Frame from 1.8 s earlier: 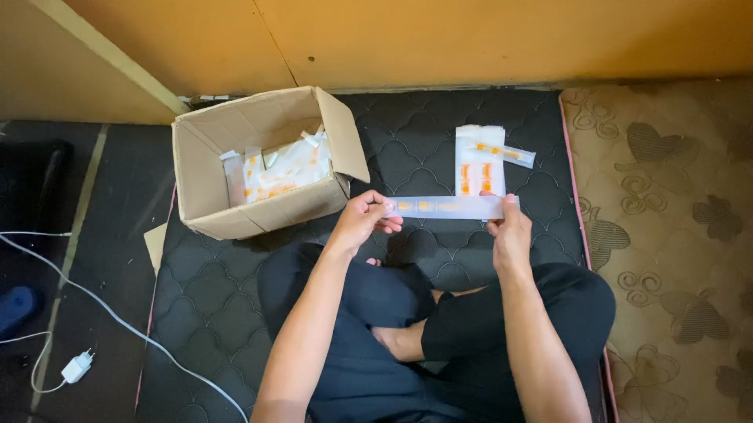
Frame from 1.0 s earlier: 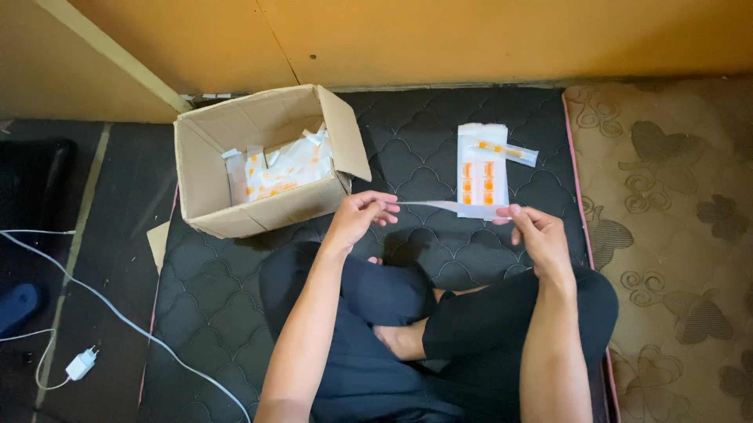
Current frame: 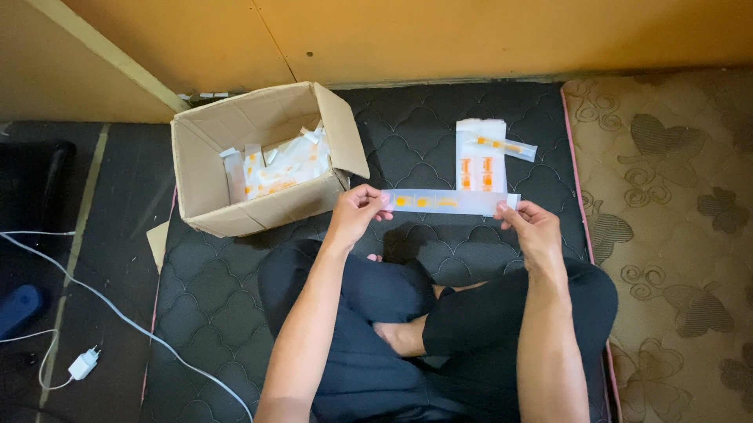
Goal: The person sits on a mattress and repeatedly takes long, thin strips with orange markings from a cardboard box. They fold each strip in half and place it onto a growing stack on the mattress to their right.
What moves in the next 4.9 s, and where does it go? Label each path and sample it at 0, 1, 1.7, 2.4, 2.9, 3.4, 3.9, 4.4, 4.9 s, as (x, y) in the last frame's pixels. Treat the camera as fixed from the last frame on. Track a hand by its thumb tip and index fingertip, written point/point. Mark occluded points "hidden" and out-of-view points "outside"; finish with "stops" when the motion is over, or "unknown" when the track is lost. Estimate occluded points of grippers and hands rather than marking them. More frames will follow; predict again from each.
translucent strip with orange markings: (449, 202) (448, 223) (478, 180) (475, 175) (465, 170) stops
left hand: (386, 202)/(390, 196) (406, 224)/(412, 208) (469, 207)/(467, 203) (477, 191)/(473, 191) (486, 191)/(472, 193) (474, 177)/(458, 173) (274, 147)/(271, 153) (259, 177)/(260, 178) (265, 180)/(264, 180)
right hand: (498, 207)/(501, 205) (497, 209)/(496, 206) (488, 131)/(486, 129) (520, 156)/(528, 145) (504, 159)/(505, 145) (511, 147)/(518, 132) (405, 152)/(402, 137) (302, 183)/(292, 182) (315, 189)/(313, 187)

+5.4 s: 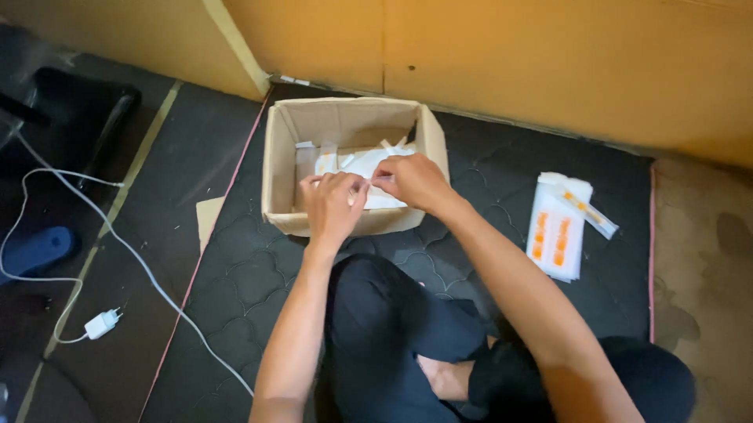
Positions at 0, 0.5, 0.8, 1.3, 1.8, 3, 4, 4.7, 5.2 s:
translucent strip with orange markings: (368, 182) (516, 281) (551, 301) (541, 281) (540, 282) (536, 269) (543, 276) (542, 278) (556, 289)
left hand: (367, 187)/(364, 186) (499, 280)/(496, 277) (506, 277)/(508, 273) (486, 257)/(489, 255) (487, 259)/(490, 256) (482, 257)/(484, 242) (483, 257)/(485, 260) (483, 259)/(484, 260) (507, 337)/(504, 338)
right hand: (377, 183)/(380, 180) (544, 280)/(544, 275) (577, 309)/(575, 302) (598, 297)/(597, 292) (599, 298)/(596, 293) (589, 298)/(597, 271) (599, 291)/(600, 283) (597, 295)/(599, 287) (596, 242)/(609, 225)

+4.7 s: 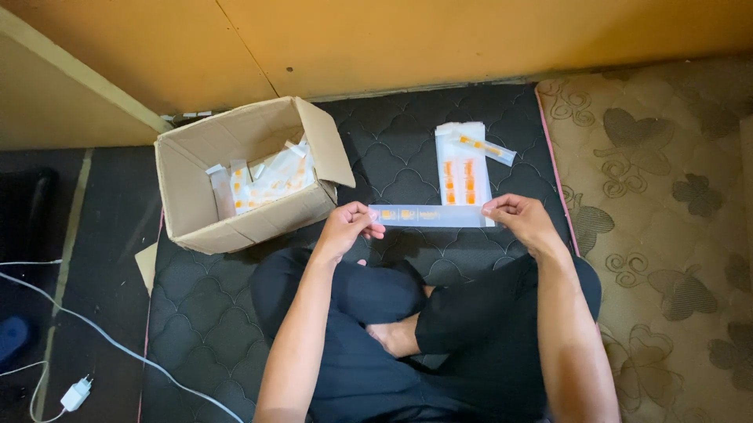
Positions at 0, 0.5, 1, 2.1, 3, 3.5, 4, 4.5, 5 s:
translucent strip with orange markings: (432, 215) (446, 221) (436, 234) (430, 243) (422, 219) (423, 223) (423, 224) (425, 214) (437, 203)
left hand: (373, 215)/(376, 216) (416, 278)/(414, 279) (436, 291)/(432, 296) (435, 259)/(438, 254) (415, 165)/(416, 164) (419, 170)/(417, 171) (421, 172)/(418, 171) (407, 163)/(405, 165) (382, 199)/(379, 201)
right hand: (483, 215)/(485, 207) (467, 168)/(475, 150) (437, 163)/(443, 156) (432, 236)/(418, 217) (418, 267)/(421, 276) (418, 269)/(419, 275) (417, 271)/(418, 278) (434, 252)/(432, 257) (486, 210)/(483, 214)

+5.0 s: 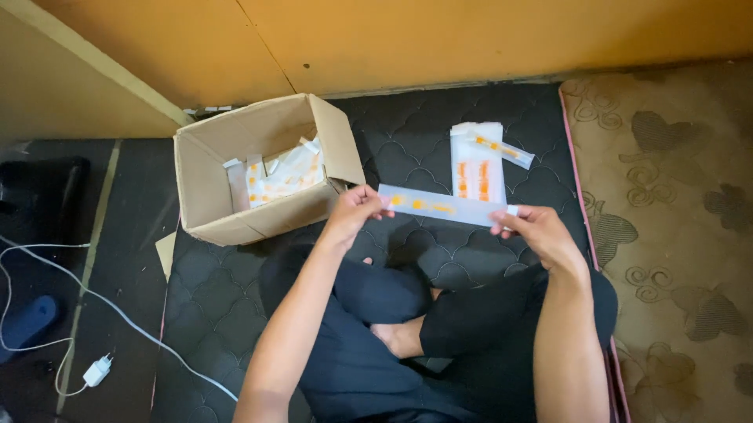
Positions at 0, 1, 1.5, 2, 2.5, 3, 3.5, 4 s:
translucent strip with orange markings: (445, 208) (444, 219) (458, 208) (476, 219) (443, 210) (436, 209) (439, 230) (444, 238)
left hand: (389, 201)/(385, 204) (385, 217)/(384, 218) (394, 216)/(393, 213) (407, 221)/(408, 219) (382, 208)/(380, 206) (376, 207)/(374, 205) (419, 288)/(418, 289) (444, 298)/(440, 303)
right hand: (495, 217)/(492, 221) (495, 220)/(492, 212) (464, 223)/(461, 228) (465, 200)/(449, 216) (495, 195)/(478, 209) (479, 206)/(470, 218) (449, 179)/(453, 191) (441, 191)/(445, 198)

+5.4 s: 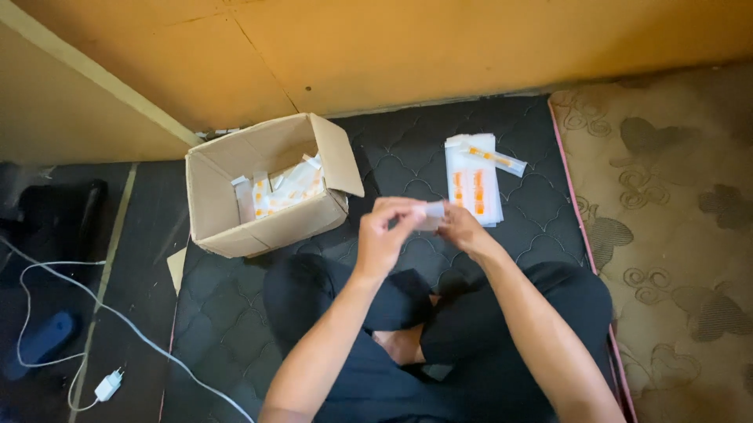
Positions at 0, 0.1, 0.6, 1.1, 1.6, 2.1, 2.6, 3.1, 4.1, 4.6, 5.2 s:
translucent strip with orange markings: (431, 214) (425, 206) (423, 206) (420, 222) (425, 231) (415, 231) (436, 204) (436, 214) (444, 212) (428, 207) (425, 206)
left hand: (424, 215)/(423, 216) (419, 190)/(419, 189) (419, 163)/(419, 149) (422, 176)/(422, 174) (427, 180)/(427, 179) (416, 184)/(416, 185) (378, 189)/(384, 185) (376, 215)/(380, 213) (385, 218)/(391, 216) (370, 210)/(375, 209) (368, 203)/(375, 200)
right hand: (432, 227)/(425, 213) (433, 223)/(430, 230) (416, 244)/(417, 254) (407, 258)/(410, 270) (412, 276)/(419, 285) (404, 273)/(414, 283) (470, 221)/(469, 219) (482, 213)/(481, 215) (449, 193)/(447, 207) (481, 194)/(473, 204) (475, 203)/(481, 200)

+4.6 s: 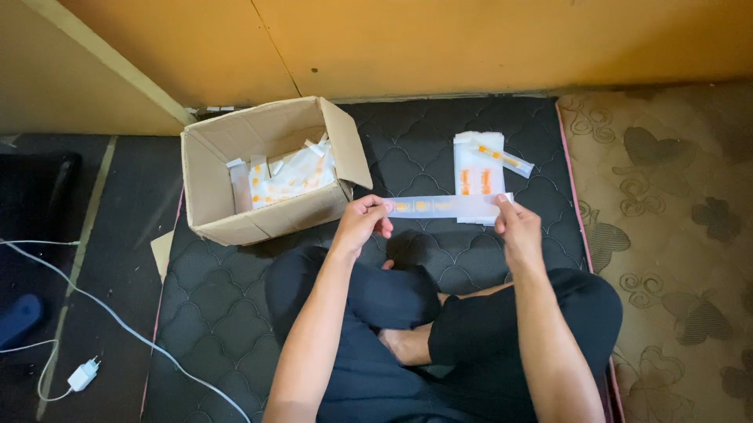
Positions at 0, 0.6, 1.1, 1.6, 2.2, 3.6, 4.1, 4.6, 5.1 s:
translucent strip with orange markings: (447, 207) (446, 205) (448, 205) (448, 206) (449, 209) (465, 179) (460, 176) (470, 177) (470, 177)
left hand: (388, 206)/(393, 206) (388, 199)/(394, 196) (390, 200)/(391, 196) (387, 199)/(389, 198) (387, 205)/(390, 202) (460, 203)/(454, 201) (472, 199)/(468, 197) (474, 204)/(466, 209) (296, 169)/(290, 168)
right hand: (500, 197)/(490, 206) (496, 206)/(501, 203) (497, 206)/(501, 204) (498, 209)/(498, 210) (499, 214)/(497, 208) (513, 171)/(519, 163) (509, 167)/(509, 156) (503, 172)/(509, 157) (479, 163)/(481, 149)

